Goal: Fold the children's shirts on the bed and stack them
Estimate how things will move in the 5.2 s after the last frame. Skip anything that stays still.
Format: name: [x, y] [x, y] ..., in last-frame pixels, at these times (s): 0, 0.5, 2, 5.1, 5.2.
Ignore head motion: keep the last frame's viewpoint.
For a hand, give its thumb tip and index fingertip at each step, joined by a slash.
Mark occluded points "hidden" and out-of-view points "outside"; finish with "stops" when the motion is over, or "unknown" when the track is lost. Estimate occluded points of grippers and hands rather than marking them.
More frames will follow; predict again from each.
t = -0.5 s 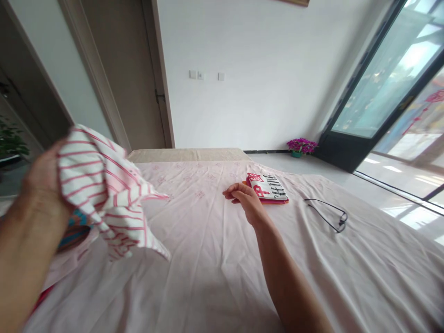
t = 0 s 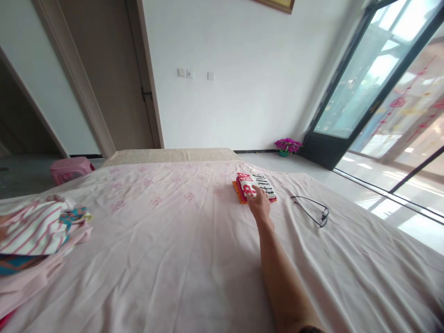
white shirt with red and black print: [256, 185] [256, 185] [176, 235] [11, 228] [11, 228]
red shirt with white lettering: [242, 192] [242, 192] [242, 192] [256, 186] [256, 186]
right hand: [250, 195]/[253, 186] [250, 195]/[250, 189] [193, 229]/[190, 231] [246, 194]/[248, 187] [250, 190]/[250, 188]

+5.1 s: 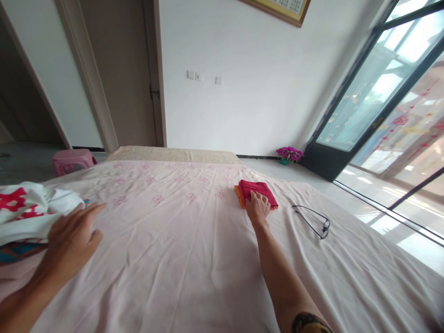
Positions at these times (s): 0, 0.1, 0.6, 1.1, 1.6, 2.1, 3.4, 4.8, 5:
red shirt with white lettering: [258, 192] [258, 192] [201, 206] [184, 234] [193, 228] [185, 231] [178, 247] [156, 201] [132, 207]
left hand: [105, 229]/[111, 210] [113, 233]/[119, 215] [119, 238]/[128, 226] stops
right hand: [248, 199]/[251, 192] [253, 195]/[252, 194] [224, 197]/[224, 193] [205, 242]/[194, 231] [222, 201]/[223, 198] [193, 245]/[187, 245] [198, 226]/[194, 210] [238, 195]/[237, 199] [238, 198]/[237, 198]

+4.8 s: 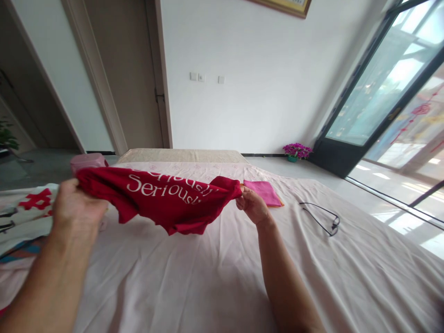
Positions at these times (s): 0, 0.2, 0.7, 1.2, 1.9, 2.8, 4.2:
red shirt with white lettering: [163, 198] [141, 204] [100, 216] [63, 227] stops
bright pink shirt: [264, 192] [264, 192] [264, 192] [262, 192] [241, 190] [202, 226] [211, 220]
right hand: [241, 192]/[241, 196] [242, 195]/[242, 196] [251, 204]/[256, 197] [252, 202]/[256, 198] [252, 189]/[250, 191] [216, 228]/[211, 226] [213, 197]/[214, 193]

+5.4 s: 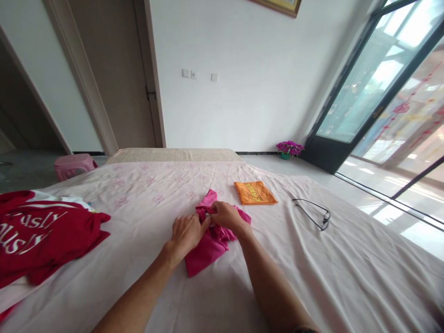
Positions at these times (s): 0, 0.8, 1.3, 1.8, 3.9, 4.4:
bright pink shirt: [212, 237] hidden hidden [30, 237] stops
orange shirt with yellow lettering: [255, 192] [255, 192] [255, 192] [254, 191] hidden [202, 217]
right hand: [212, 217]/[214, 216] [225, 192]/[223, 189] [244, 203]/[242, 197] [246, 202]/[247, 200] unknown

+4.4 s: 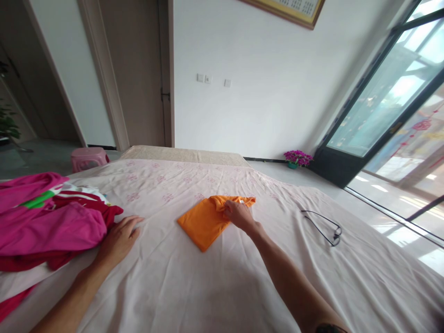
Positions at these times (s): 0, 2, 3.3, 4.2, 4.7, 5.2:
orange shirt with yellow lettering: [210, 219] outside outside outside outside outside
left hand: [138, 228]/[143, 219] [92, 263]/[105, 238] [101, 258]/[110, 242] [59, 251]/[82, 240] [18, 247]/[24, 234] outside
right hand: [229, 209]/[227, 209] [232, 225]/[229, 216] [252, 216]/[252, 211] stops

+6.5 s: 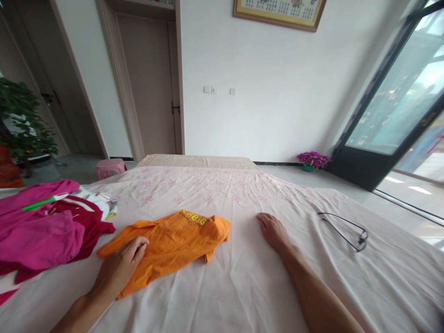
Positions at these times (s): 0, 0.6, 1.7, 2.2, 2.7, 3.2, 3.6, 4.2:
orange shirt with yellow lettering: [169, 244] [169, 243] [169, 243] [189, 244] [191, 239] [193, 244] [192, 245] [206, 235]
left hand: [144, 247]/[146, 248] [160, 271]/[167, 255] [148, 229]/[145, 219] [139, 208]/[137, 208] unknown
right hand: [262, 222]/[256, 217] [235, 234]/[230, 224] [234, 225]/[232, 222] [247, 210]/[245, 211] [259, 198]/[261, 201] [254, 208]/[253, 207] [227, 214]/[222, 201] [243, 184]/[241, 190]

